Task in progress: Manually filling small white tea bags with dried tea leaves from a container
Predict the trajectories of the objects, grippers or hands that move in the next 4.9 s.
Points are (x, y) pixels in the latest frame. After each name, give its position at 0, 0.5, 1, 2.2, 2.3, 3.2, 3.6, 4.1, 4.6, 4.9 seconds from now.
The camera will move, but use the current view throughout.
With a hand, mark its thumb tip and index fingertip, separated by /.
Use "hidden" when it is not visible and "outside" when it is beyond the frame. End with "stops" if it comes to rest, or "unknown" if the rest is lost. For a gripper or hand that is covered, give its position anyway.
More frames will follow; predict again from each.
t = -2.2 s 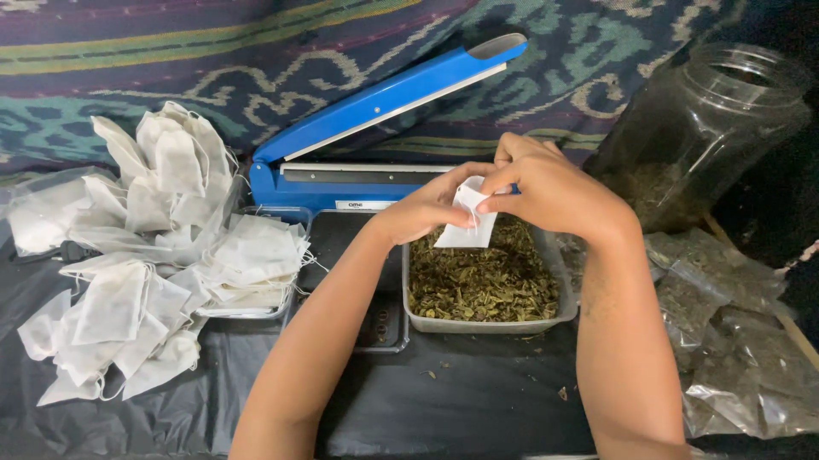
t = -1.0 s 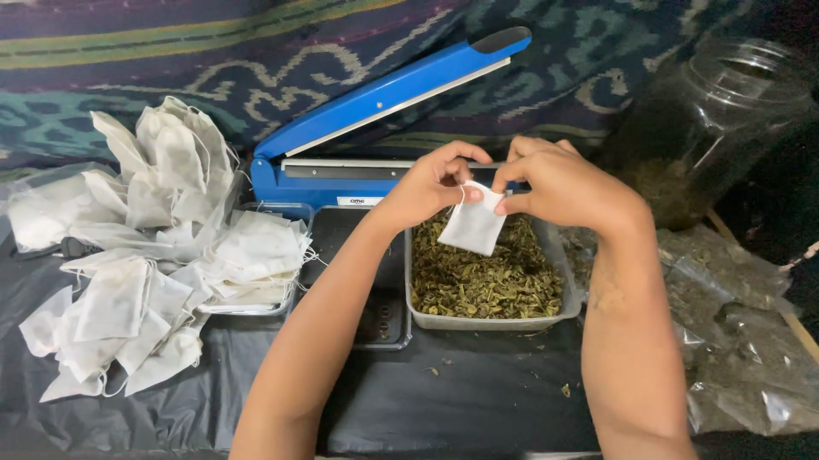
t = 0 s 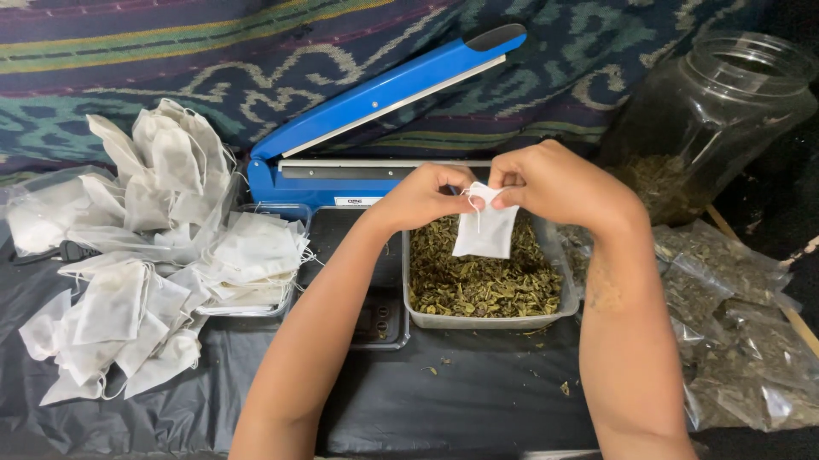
white drawstring tea bag: (486, 224) (431, 192) (372, 243) (421, 175) (438, 178) (449, 192) (438, 210) (423, 185) (297, 137) (109, 133)
left hand: (484, 204)/(475, 210) (424, 200)/(434, 184) (368, 247)/(369, 225) (400, 156)/(417, 131) (422, 158)/(447, 124) (442, 175)/(439, 148) (478, 171)/(480, 161) (437, 142)/(448, 146) (281, 106)/(292, 98) (65, 123)/(76, 109)
right hand: (500, 204)/(508, 200) (489, 193)/(491, 176) (489, 197)/(484, 177) (468, 200)/(467, 175) (444, 207)/(452, 168) (480, 153)/(471, 164) (471, 156)/(476, 187) (508, 129)/(509, 159) (580, 70)/(565, 97) (576, 65)/(577, 70)

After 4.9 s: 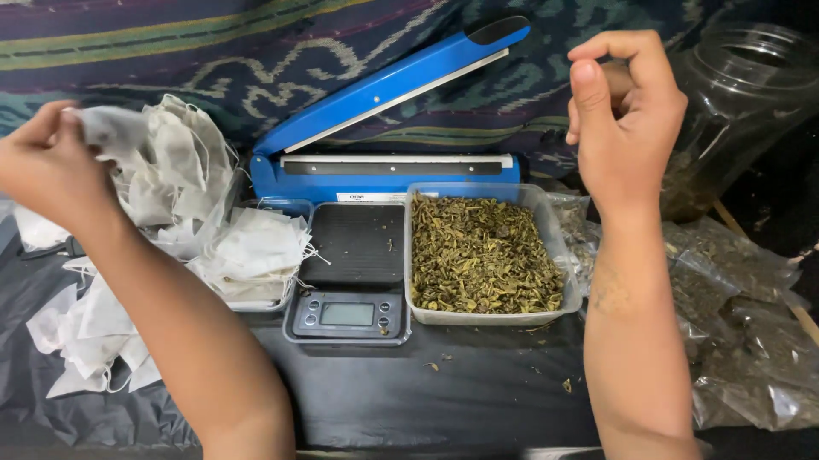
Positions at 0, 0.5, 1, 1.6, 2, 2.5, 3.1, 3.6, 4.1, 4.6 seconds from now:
white drawstring tea bag: (113, 130) (125, 149) (158, 176) (148, 187) (138, 198) stops
white drawstring tea bag: (261, 240) (261, 240) (261, 240) (261, 240) (261, 240) (269, 246) (254, 232) (297, 169) (415, 146) (416, 189)
left hand: (69, 120)/(80, 106) (75, 163)/(94, 113) (135, 164)/(109, 125) (151, 161)/(165, 153) (270, 220)/(277, 232) (279, 234)/(280, 224) (258, 197)/(252, 193) (284, 138)/(293, 147) (388, 154)/(396, 149) (433, 164)/(452, 132)
right hand: (580, 59)/(581, 64) (603, 50)/(602, 57) (578, 59)/(579, 62) (563, 65)/(567, 69) (551, 71)/(556, 84) (554, 71)/(560, 90) (560, 72)/(563, 90) (496, 123)/(488, 131) (443, 146)/(443, 144) (452, 176)/(466, 161)

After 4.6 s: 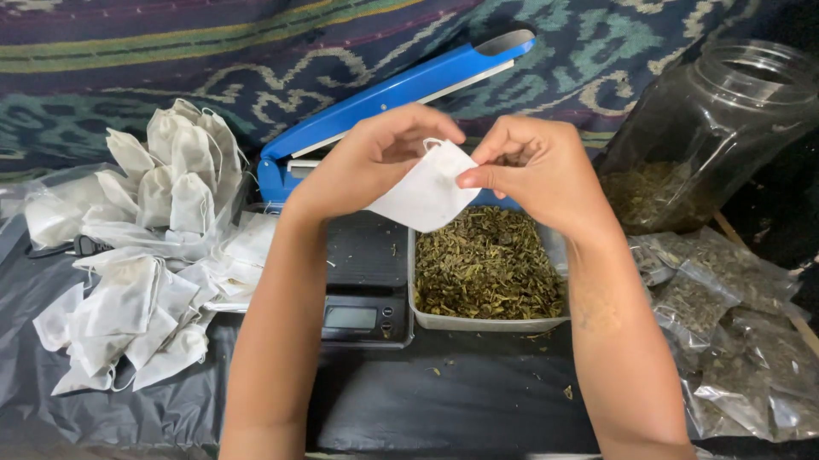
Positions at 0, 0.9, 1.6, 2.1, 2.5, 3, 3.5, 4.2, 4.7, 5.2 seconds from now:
white drawstring tea bag: (427, 189) (474, 208) (447, 209) (449, 206) (464, 230) (449, 229) (481, 163) (458, 149) (463, 164) (458, 166)
left hand: (440, 168)/(459, 138) (468, 175)/(461, 162) (451, 168)/(437, 167) (452, 176)/(446, 172) (450, 203)/(469, 187) (445, 195)/(486, 169) (505, 208)/(494, 92) (478, 175)/(467, 144) (472, 181)/(468, 154) (467, 186)/(462, 160)
right hand: (458, 181)/(471, 166) (463, 170)/(471, 158) (484, 179)/(485, 180) (491, 181)/(494, 167) (484, 209)/(472, 104) (475, 219)/(495, 74) (491, 176)/(553, 42) (526, 161)/(513, 168) (469, 280)/(456, 254) (444, 285)/(445, 252)

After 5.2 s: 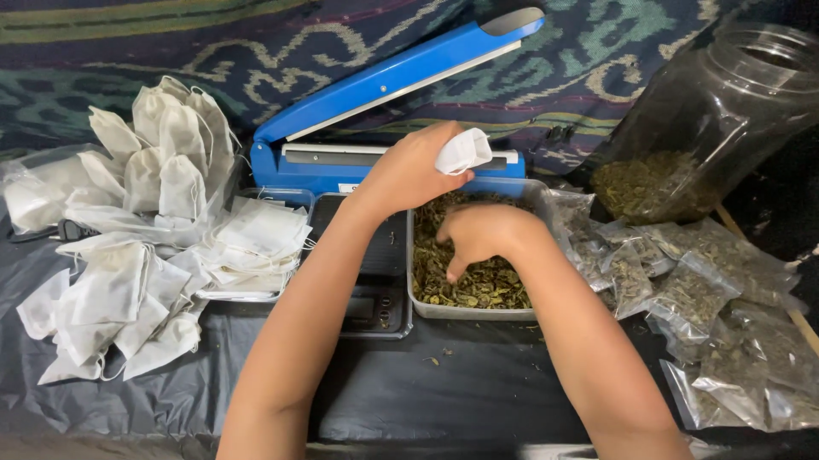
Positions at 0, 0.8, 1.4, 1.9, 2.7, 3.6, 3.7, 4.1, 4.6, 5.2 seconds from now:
white drawstring tea bag: (462, 152) (461, 179) (471, 200) (450, 161) (459, 170) (473, 183) (474, 185) (476, 186) (473, 182) (471, 182)
left hand: (470, 174)/(465, 146) (468, 213)/(474, 185) (479, 230)/(482, 201) (471, 185)/(462, 154) (474, 189)/(474, 152) (493, 212)/(486, 189) (494, 214)/(486, 191) (498, 217)/(488, 189) (497, 213)/(491, 183) (495, 215)/(489, 190)
right hand: (444, 276)/(445, 241) (506, 195)/(498, 181) (499, 202)/(493, 187) (465, 245)/(468, 233) (475, 219)/(471, 215) (497, 162)/(491, 158) (496, 169)/(491, 164) (499, 171)/(484, 156) (503, 165)/(476, 175) (510, 167)/(494, 178)

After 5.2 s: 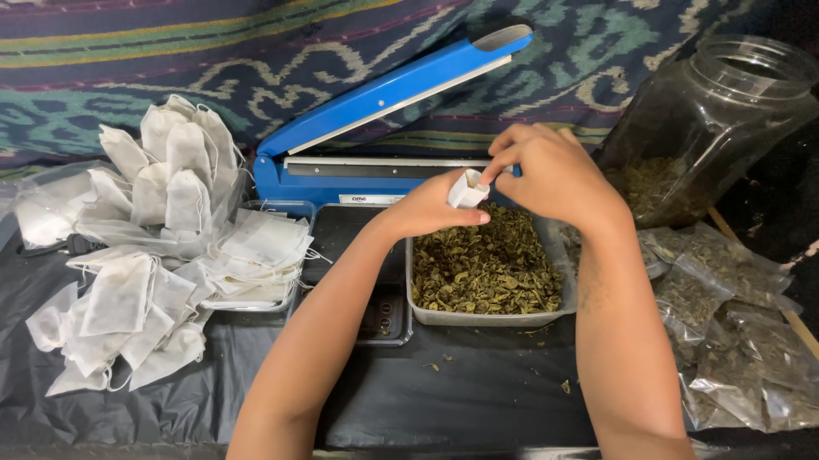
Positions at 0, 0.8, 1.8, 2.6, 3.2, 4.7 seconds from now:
white drawstring tea bag: (467, 190) (460, 188) (446, 163) (449, 170) (463, 194) (453, 180)
left hand: (490, 222)/(484, 198) (488, 212)/(488, 191) (471, 179)/(463, 178) (469, 196)/(469, 166) (474, 220)/(480, 209) (464, 204)/(468, 180)
right hand: (504, 175)/(488, 186) (470, 168)/(467, 171) (486, 246)/(504, 228) (470, 268)/(476, 258) (481, 190)/(481, 182) (477, 235)/(488, 228)

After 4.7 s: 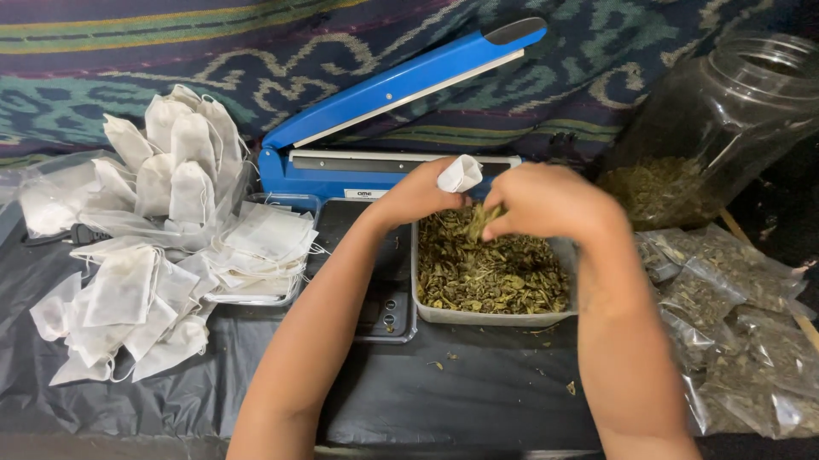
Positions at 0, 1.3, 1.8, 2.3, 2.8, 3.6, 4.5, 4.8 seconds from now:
white drawstring tea bag: (459, 175) (471, 198) (471, 197) (466, 186) (476, 207) (477, 184) (479, 208) (459, 187)
left hand: (470, 200)/(474, 176) (492, 229)/(488, 211) (496, 230)/(492, 209) (487, 229)/(501, 203) (480, 231)/(513, 195) (487, 219)/(507, 185) (479, 204)/(484, 204) (461, 184)/(468, 176)
right hand: (484, 233)/(495, 226) (494, 195)/(491, 185) (497, 189)/(487, 190) (506, 187)/(488, 184) (487, 183)/(489, 190) (490, 177)/(504, 171) (477, 194)/(509, 200) (478, 184)/(491, 176)

